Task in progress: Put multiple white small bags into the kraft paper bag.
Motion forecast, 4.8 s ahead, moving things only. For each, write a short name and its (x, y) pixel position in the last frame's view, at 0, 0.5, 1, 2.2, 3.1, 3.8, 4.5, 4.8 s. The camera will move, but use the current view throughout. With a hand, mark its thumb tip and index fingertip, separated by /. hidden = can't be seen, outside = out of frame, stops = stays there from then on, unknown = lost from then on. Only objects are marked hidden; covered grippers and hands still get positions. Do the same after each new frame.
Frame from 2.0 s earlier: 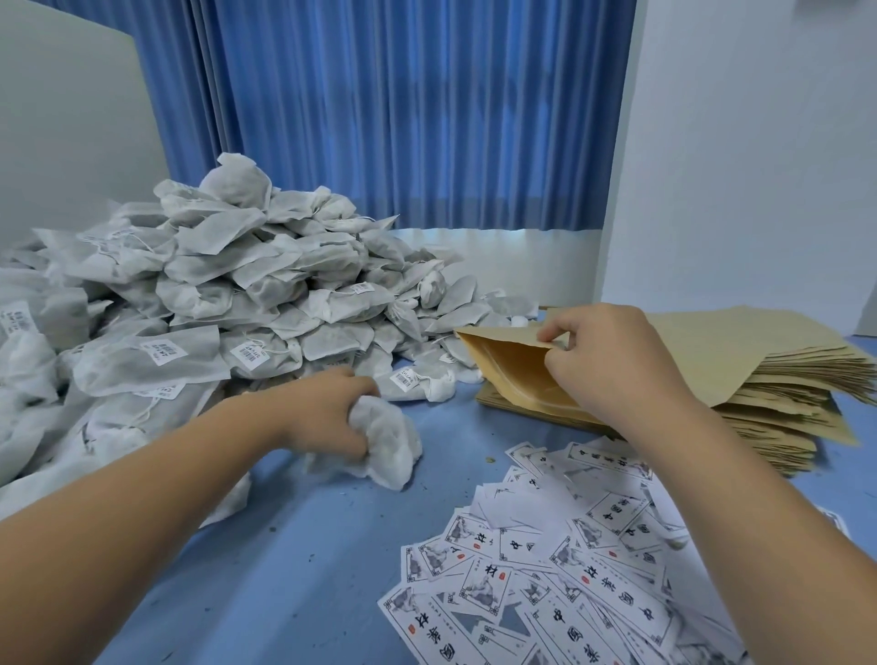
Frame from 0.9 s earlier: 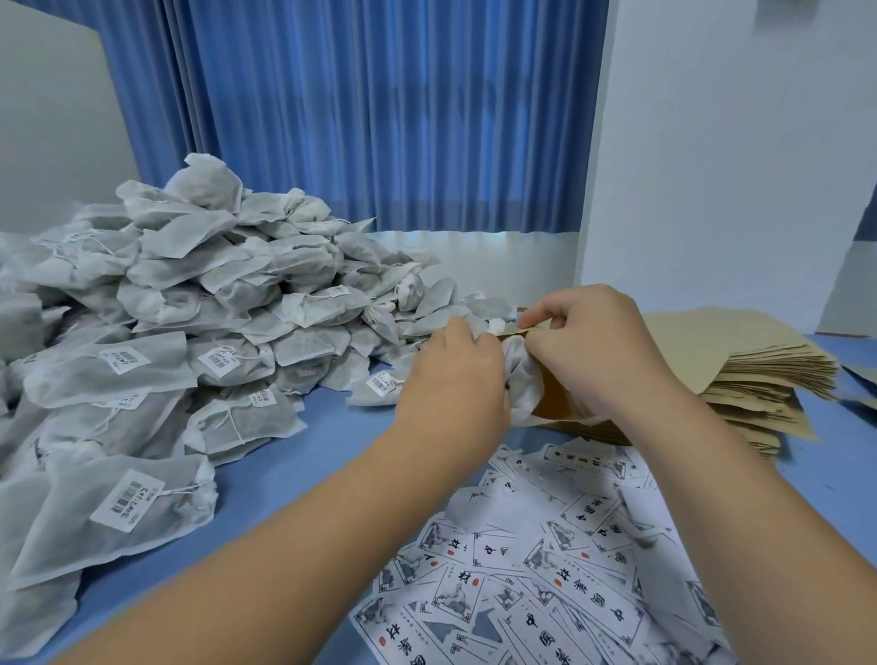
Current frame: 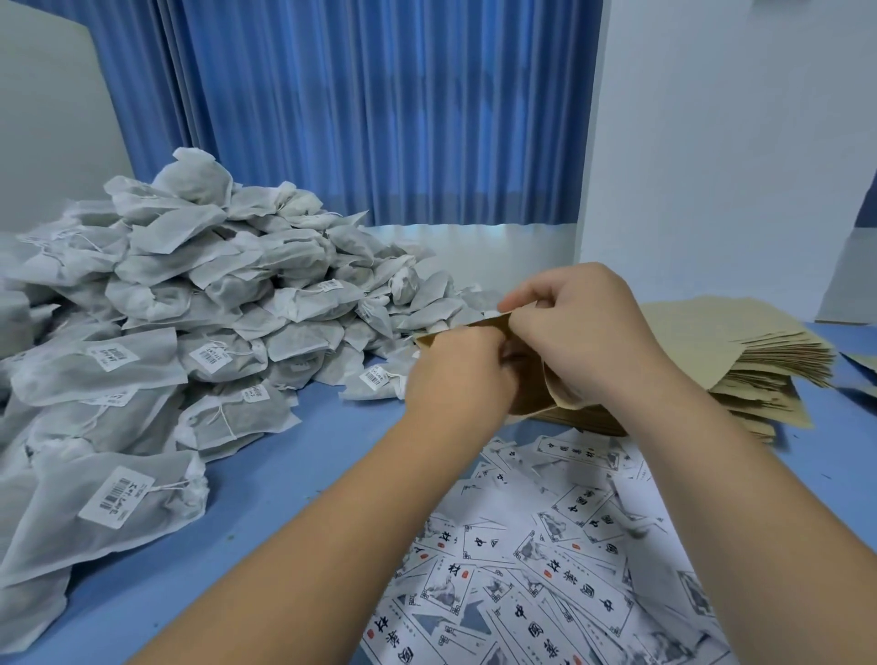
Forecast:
kraft paper bag: (596, 357) (552, 386) (550, 375) (557, 374) (602, 362) (598, 356) (634, 356) (633, 358)
small white mesh bag: (492, 367) (481, 386) (481, 392) (491, 388) hidden hidden hidden hidden
small white mesh bag with barcode tag: (103, 510) (103, 510) (72, 501) (371, 421) (500, 405) (547, 399) (557, 359) (552, 362)
small white mesh bag with barcode tag: (377, 380) (377, 380) (377, 380) (377, 380) (377, 380) (377, 380) (414, 384) (426, 385)
left hand: (504, 345)/(501, 362) (361, 439)/(400, 418) (180, 474)/(188, 453) (354, 429)/(395, 396) (489, 373)/(520, 373) (523, 382)/(527, 386) (459, 348)/(490, 355) (443, 406)/(422, 389)
right hand: (525, 316)/(496, 316) (487, 353)/(457, 342) (491, 362)/(463, 355) (502, 361)/(471, 355) (521, 339)/(496, 336) (542, 321)/(512, 309) (592, 308)/(567, 290) (581, 314)/(554, 303)

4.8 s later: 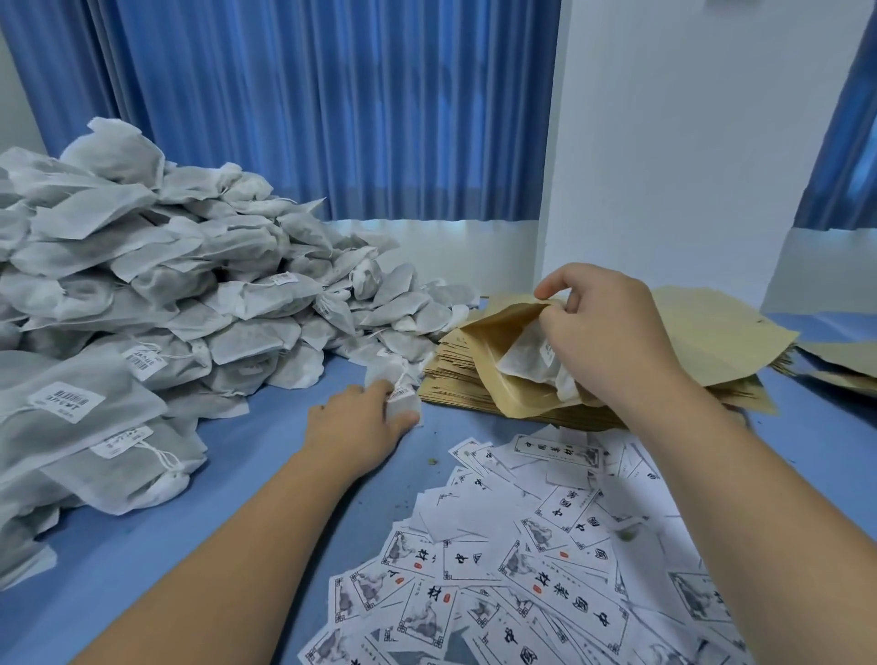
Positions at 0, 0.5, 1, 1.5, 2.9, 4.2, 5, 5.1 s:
kraft paper bag: (617, 350) (620, 342) (599, 355) (585, 348) (598, 354) (530, 374) (491, 418) (481, 446)
small white mesh bag with barcode tag: (393, 385) (438, 379) (505, 354) hidden (556, 334) (480, 359) hidden hidden
printed paper label: hidden hidden hidden hidden (476, 485) (499, 407) hidden hidden
left hand: (413, 407)/(389, 389) (432, 355)/(432, 373) (522, 344)/(523, 394) (525, 345)/(537, 367) (478, 486)/(463, 483) (476, 422)/(487, 422) (443, 428)/(492, 414) (452, 437)/(468, 377)
right hand: (561, 305)/(532, 293) (579, 299)/(549, 285) (536, 309)/(506, 297) (526, 292)/(484, 268) (575, 303)/(538, 280) (482, 326)/(435, 300) (483, 371)/(446, 325) (488, 410)/(458, 374)

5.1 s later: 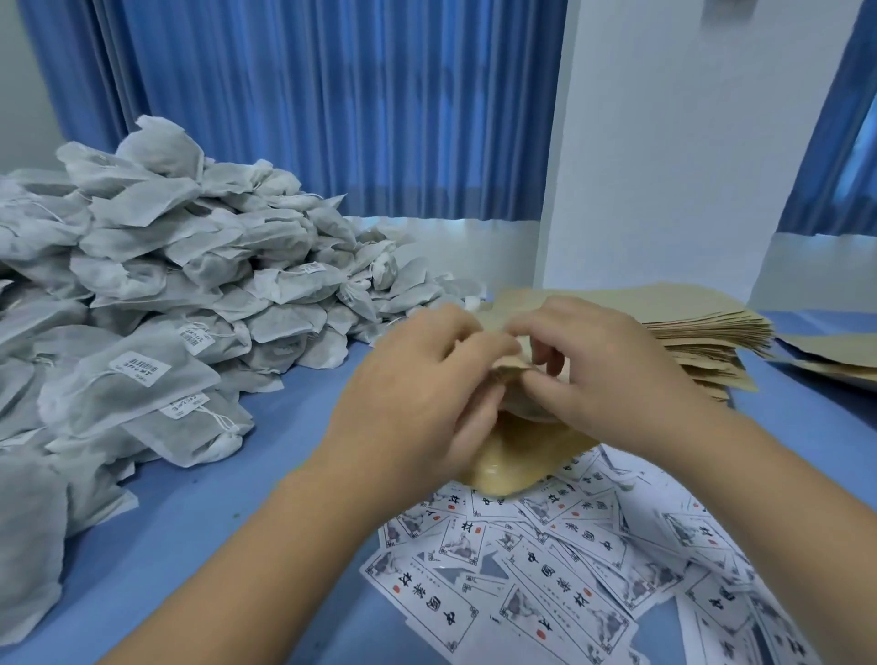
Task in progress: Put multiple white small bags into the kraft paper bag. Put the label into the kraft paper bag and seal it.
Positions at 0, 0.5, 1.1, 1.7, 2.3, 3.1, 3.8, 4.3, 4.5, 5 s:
kraft paper bag: (514, 398) (492, 413) (473, 423) (482, 411) (480, 409) (478, 414) (481, 412) (478, 417) (474, 421) (469, 423)
left hand: (494, 386)/(505, 341) (464, 474)/(545, 410) (510, 554)/(526, 493) (445, 499)/(437, 493) (426, 495)/(430, 490) (407, 497)/(411, 501) (472, 513)/(466, 515) (517, 547)/(504, 539) (501, 556)/(503, 562) (505, 528)/(494, 526)
right hand: (517, 371)/(491, 342) (585, 481)/(559, 437) (583, 588)/(595, 583) (674, 476)/(657, 497) (658, 496)/(663, 496) (650, 501)/(645, 497) (626, 505)/(610, 514) (603, 514)/(595, 534) (581, 535)/(585, 554) (651, 440)/(587, 456)

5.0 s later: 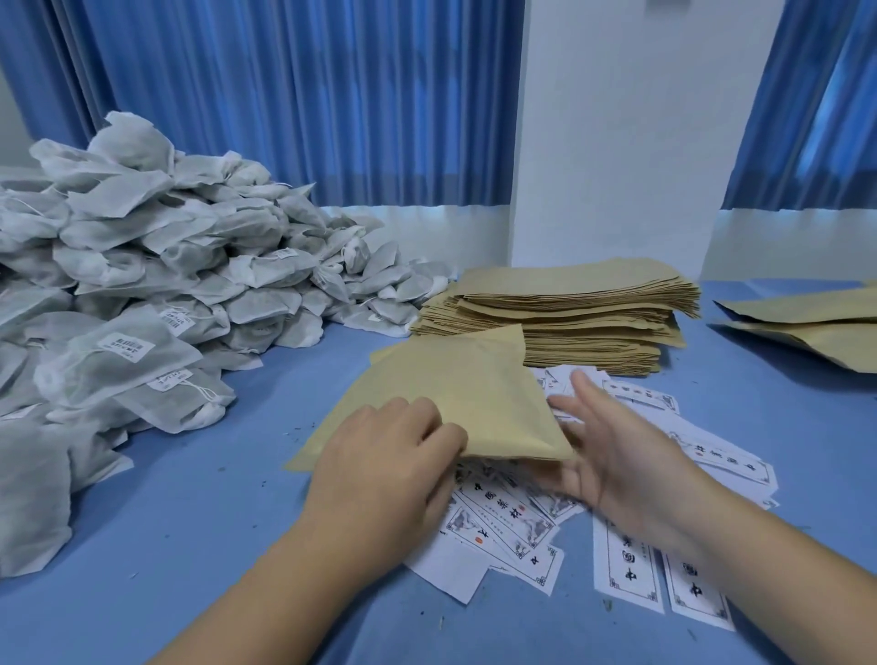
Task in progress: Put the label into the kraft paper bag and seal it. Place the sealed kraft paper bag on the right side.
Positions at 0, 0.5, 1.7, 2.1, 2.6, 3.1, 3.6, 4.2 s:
kraft paper bag: (445, 398) (450, 368) outside outside stops
kraft paper bag: (569, 277) (569, 277) (569, 277) (569, 277) (569, 277) (566, 271) (556, 277) (489, 367)
left hand: (442, 451)/(437, 455) (416, 462)/(429, 457) outside (783, 322)/(781, 323) (434, 329)/(449, 327) (410, 363)/(427, 356) (409, 359)/(424, 350) (422, 339)/(437, 344)
right hand: (562, 377)/(520, 399) (532, 463)/(513, 355) outside outside (629, 332)/(623, 329) (502, 311)/(497, 259) (532, 299)/(517, 300) (603, 343)/(570, 334)

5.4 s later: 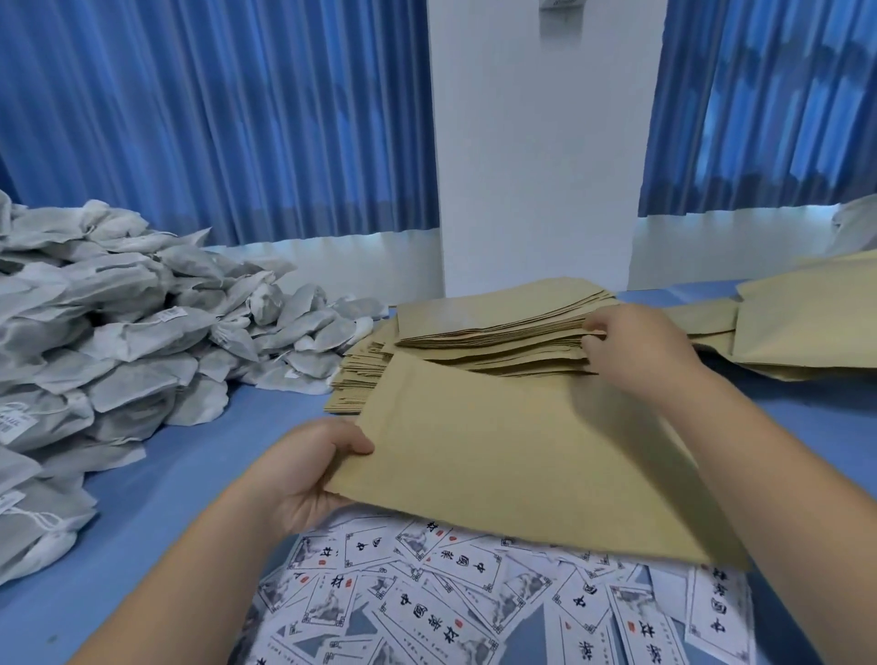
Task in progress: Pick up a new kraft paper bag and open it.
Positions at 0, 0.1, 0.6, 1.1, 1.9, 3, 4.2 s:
kraft paper bag: (534, 459) (540, 467) (540, 474) (543, 480) (538, 474) (480, 328) (414, 330)
left hand: (371, 450)/(391, 434) (387, 440)/(401, 430) (407, 389)/(434, 406) (420, 391)/(446, 411) (419, 399)/(454, 381) (373, 387)/(385, 361) (363, 382)/(376, 396)
right hand: (603, 338)/(589, 350) (565, 352)/(555, 365) (400, 380)/(431, 432) (399, 362)/(441, 406) (393, 355)/(438, 398) (339, 348)/(388, 371) (359, 364)/(357, 366)

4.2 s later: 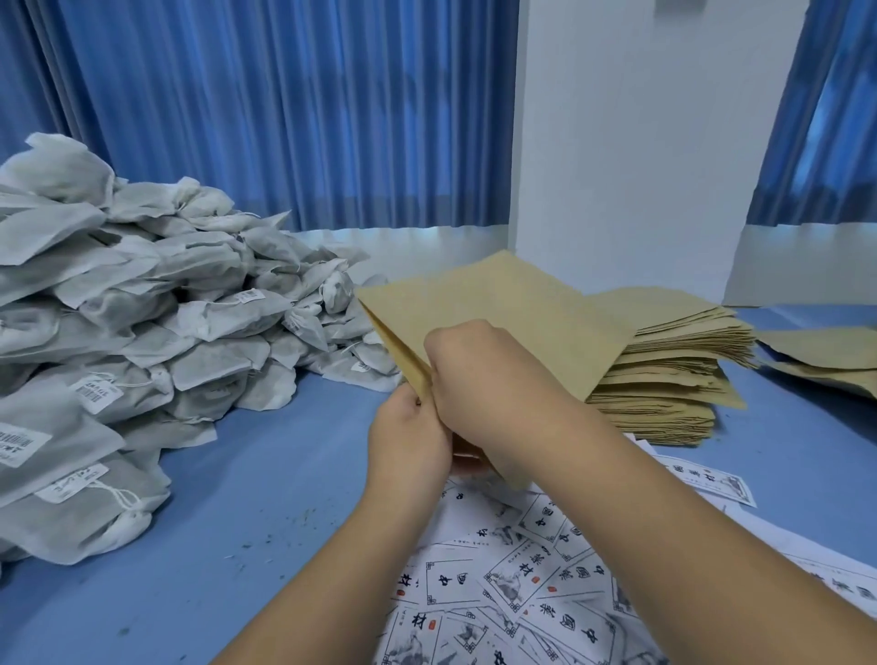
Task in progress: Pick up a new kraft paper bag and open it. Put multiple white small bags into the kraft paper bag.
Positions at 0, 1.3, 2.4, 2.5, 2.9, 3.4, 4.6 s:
kraft paper bag: (507, 336) (481, 348) (509, 345) (509, 327) (485, 359) (497, 349) (482, 333)
left hand: (450, 390)/(463, 407) (414, 393)/(416, 381) (412, 422)/(413, 427) (416, 406)/(416, 420) (401, 410)/(404, 410) (320, 345)/(327, 354) (203, 269)/(201, 250)
right hand: (449, 370)/(453, 374) (457, 368)/(445, 372) (474, 326)/(465, 343) (459, 332)/(460, 347) (477, 333)/(451, 331) (468, 346)/(438, 341) (447, 324)/(415, 310)

